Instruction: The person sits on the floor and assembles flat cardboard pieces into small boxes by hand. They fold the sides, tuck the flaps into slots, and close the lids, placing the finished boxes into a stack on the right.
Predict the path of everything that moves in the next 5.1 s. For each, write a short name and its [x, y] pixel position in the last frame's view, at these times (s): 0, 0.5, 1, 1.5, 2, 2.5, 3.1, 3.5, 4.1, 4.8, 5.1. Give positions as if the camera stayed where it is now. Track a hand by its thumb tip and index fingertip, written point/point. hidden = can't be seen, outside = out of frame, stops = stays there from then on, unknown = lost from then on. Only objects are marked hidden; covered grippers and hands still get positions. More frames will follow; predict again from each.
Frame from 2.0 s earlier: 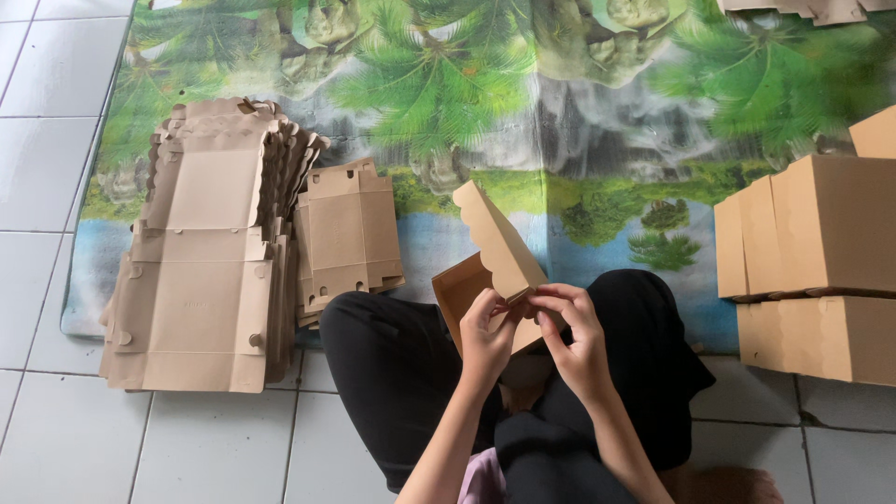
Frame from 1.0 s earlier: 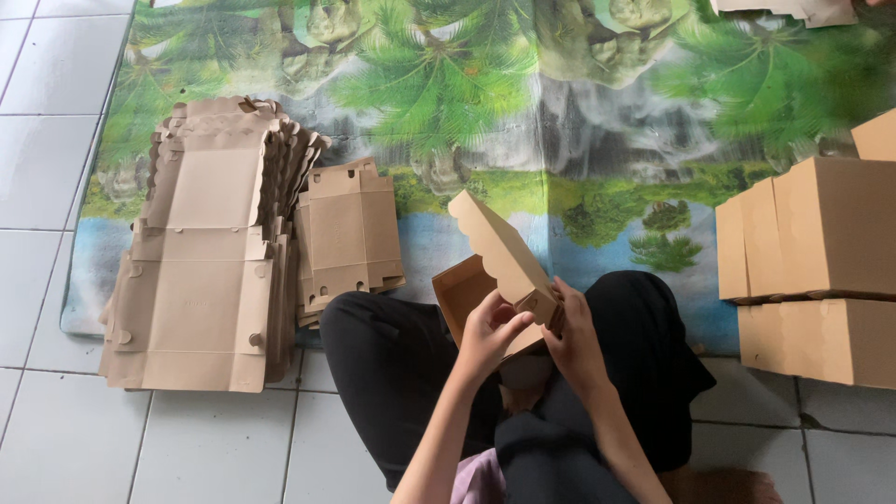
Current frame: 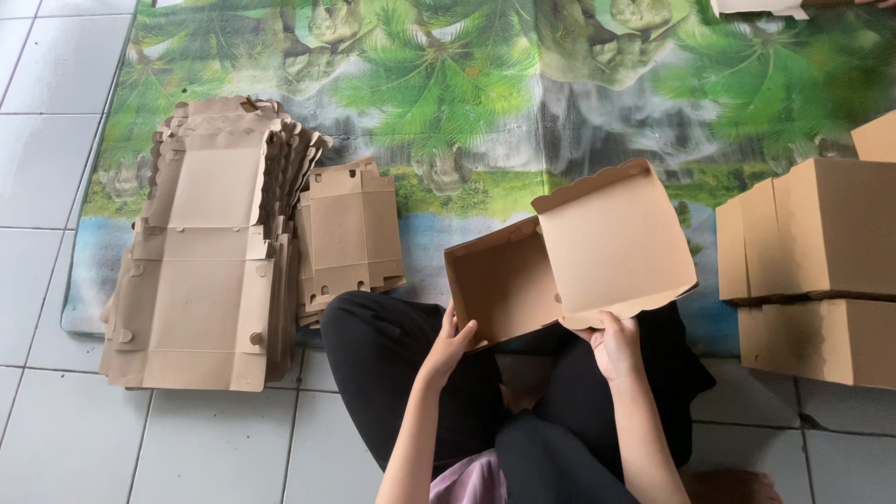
large brown cardboard box with scalloped lid: [560, 266] [553, 261] [535, 261] [553, 256] [510, 269] [492, 268] [501, 255] [504, 254] [514, 260] [522, 259] [512, 260]
left hand: [478, 318]/[456, 296] [474, 340]/[459, 290] [478, 338]/[461, 294] [472, 343]/[463, 295] [478, 340]/[457, 296] [493, 336]/[460, 278] [511, 311]/[507, 275] [514, 310]/[512, 281] [508, 329]/[494, 271] [498, 326]/[501, 267] [500, 331]/[490, 267]
right hand: [594, 305]/[602, 283] [588, 310]/[601, 292] [574, 312]/[585, 295] [585, 315]/[595, 297] [569, 309]/[561, 281] [541, 320]/[543, 283] [543, 317]/[539, 280] [537, 317]/[541, 282] [518, 341]/[547, 277] [521, 323]/[539, 281] [518, 323]/[540, 276]

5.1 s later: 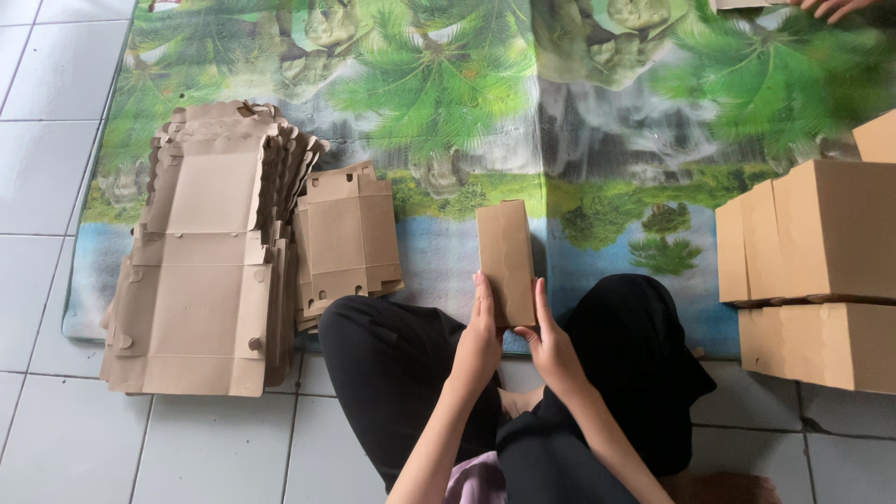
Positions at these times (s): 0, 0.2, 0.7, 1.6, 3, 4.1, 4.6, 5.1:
large brown cardboard box with scalloped lid: [505, 265] [497, 263] [479, 270] [486, 264] [485, 258] [493, 250] [490, 254] [507, 267]
left hand: [494, 336]/[483, 272] [491, 329]/[470, 276] [470, 338]/[433, 289] [461, 353]/[432, 293] [457, 331]/[448, 328] [446, 312]/[453, 319] [447, 314]/[455, 325] [504, 329]/[489, 330]
right hand: [512, 328]/[534, 281] [510, 330]/[520, 285] [492, 327]/[482, 294] [496, 342]/[476, 299] [514, 297]/[530, 260] [426, 250]/[427, 216] [474, 326]/[459, 300] [564, 314]/[556, 301]

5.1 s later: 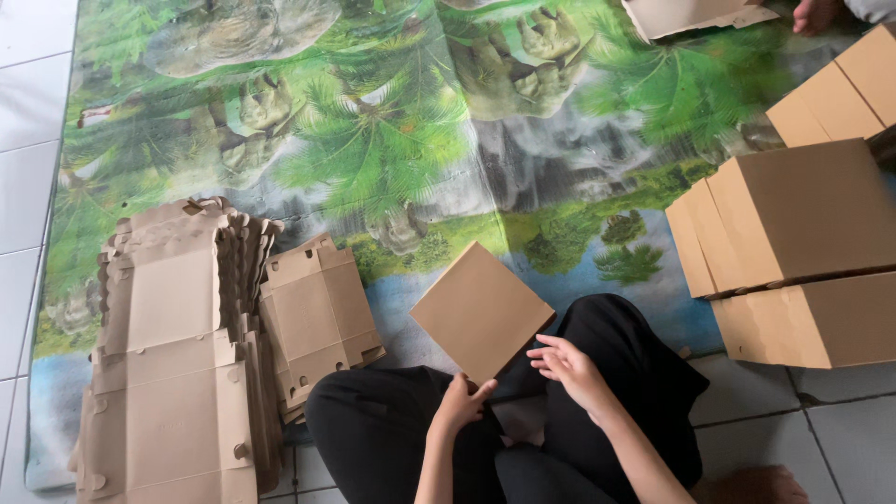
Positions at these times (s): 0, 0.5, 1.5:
large brown cardboard box with scalloped lid: [482, 314] [482, 310] [486, 278]
left hand: [492, 378]/[478, 381] [475, 351]/[457, 349] [436, 315]/[412, 281]
right hand: [546, 353]/[536, 339] [497, 367]/[516, 356] [545, 323]/[525, 337]

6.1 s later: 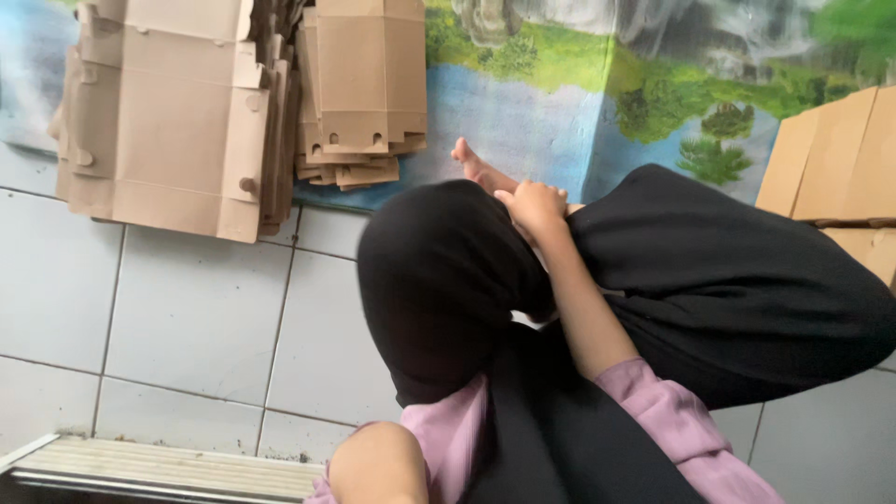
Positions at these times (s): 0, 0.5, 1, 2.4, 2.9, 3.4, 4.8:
small flat cardboard box blank: [367, 73] [367, 73] [361, 62] [593, 38] [554, 90] [559, 80] [553, 85]
right hand: [496, 193]/[522, 202] [456, 211]/[468, 221] [414, 113]/[426, 116] [571, 131]/[565, 100] [572, 141]/[574, 122] [550, 128]/[552, 106] [612, 119]/[596, 102]

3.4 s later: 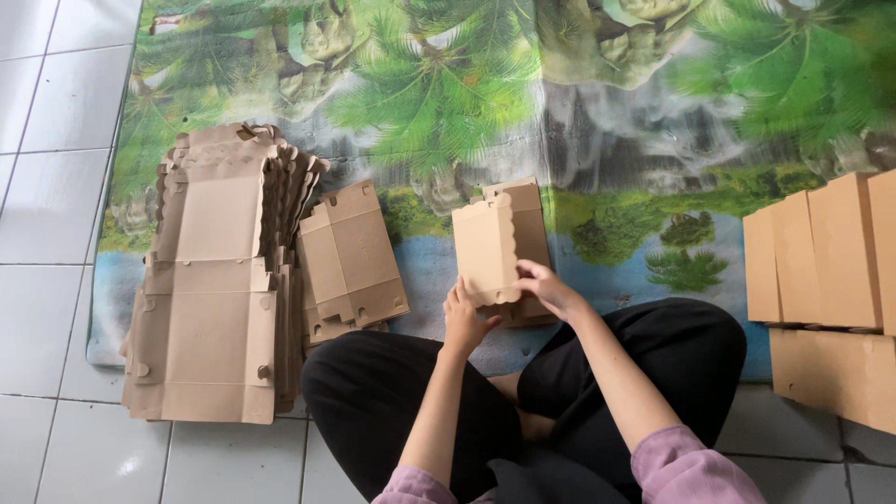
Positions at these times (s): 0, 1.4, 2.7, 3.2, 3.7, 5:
left hand: [501, 320]/[459, 276] [474, 296]/[455, 288] [501, 359]/[506, 302] [503, 355]/[507, 298] [506, 353]/[506, 295] [534, 339]/[505, 289]
right hand: [504, 289]/[508, 263] [560, 269]/[539, 260] [537, 276]/[541, 248] [535, 275]/[540, 249] [540, 277]/[547, 253] [535, 287]/[522, 262]

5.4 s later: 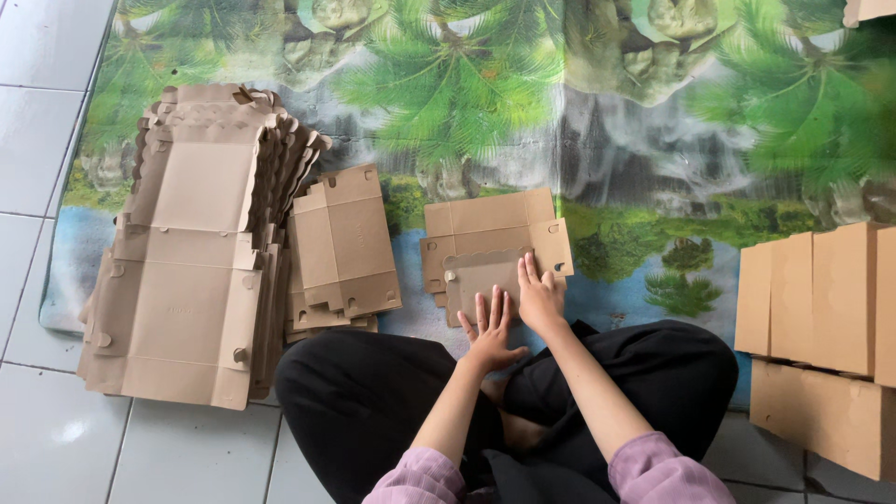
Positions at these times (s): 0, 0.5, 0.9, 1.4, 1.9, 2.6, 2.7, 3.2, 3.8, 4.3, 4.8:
small flat cardboard box blank: [494, 259] [494, 255] [496, 261] [494, 262] [494, 266] [496, 261] [495, 259] [499, 258] [498, 260] [503, 263] [523, 262]
left hand: [530, 352]/[507, 295] [526, 356]/[507, 297] [521, 347]/[509, 301] [447, 320]/[438, 310] [475, 355]/[472, 316] [476, 362]/[472, 327] [475, 362]/[472, 327] [476, 360]/[473, 325] [478, 330]/[459, 309] [485, 337]/[466, 301] [499, 356]/[495, 324]
right hand: [531, 297]/[523, 262] [528, 298]/[523, 266] [533, 343]/[527, 307] [530, 345]/[528, 312] [527, 346]/[521, 310] [474, 327]/[462, 282] [475, 321]/[461, 274] [482, 329]/[470, 294] [535, 324]/[536, 293] [546, 322]/[549, 300] [488, 318]/[463, 304]

